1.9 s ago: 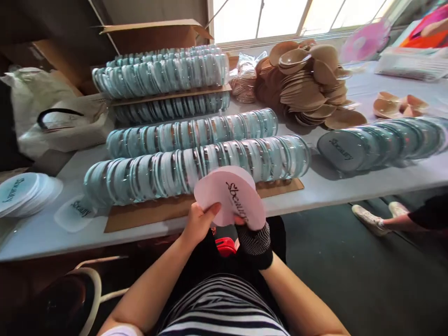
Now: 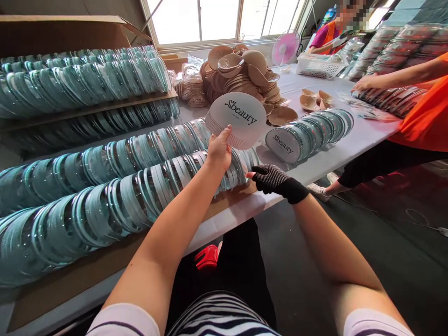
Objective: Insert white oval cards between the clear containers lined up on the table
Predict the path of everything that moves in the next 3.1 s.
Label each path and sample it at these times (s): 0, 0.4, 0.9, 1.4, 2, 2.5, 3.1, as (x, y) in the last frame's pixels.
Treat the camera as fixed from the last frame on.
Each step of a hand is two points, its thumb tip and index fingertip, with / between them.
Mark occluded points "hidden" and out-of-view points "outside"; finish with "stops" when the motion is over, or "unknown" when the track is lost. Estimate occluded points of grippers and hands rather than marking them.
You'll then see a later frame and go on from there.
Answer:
stack of white oval cards: (236, 120) (230, 116) (206, 117) (212, 126) (211, 126) (213, 127) (209, 144)
white oval card: hidden hidden (273, 179) (243, 176) (234, 167) hidden hidden
left hand: (229, 125)/(226, 120) (227, 125)/(224, 117) (202, 120)/(196, 116) (205, 131)/(198, 124) (205, 131)/(199, 127) (209, 132)/(204, 126) (201, 154)/(199, 151)
right hand: (244, 175)/(249, 180) (257, 124)/(262, 101) (293, 186)/(296, 179) (250, 174)/(253, 170) (234, 169)/(236, 170) (241, 159)/(239, 161) (242, 152)/(247, 146)

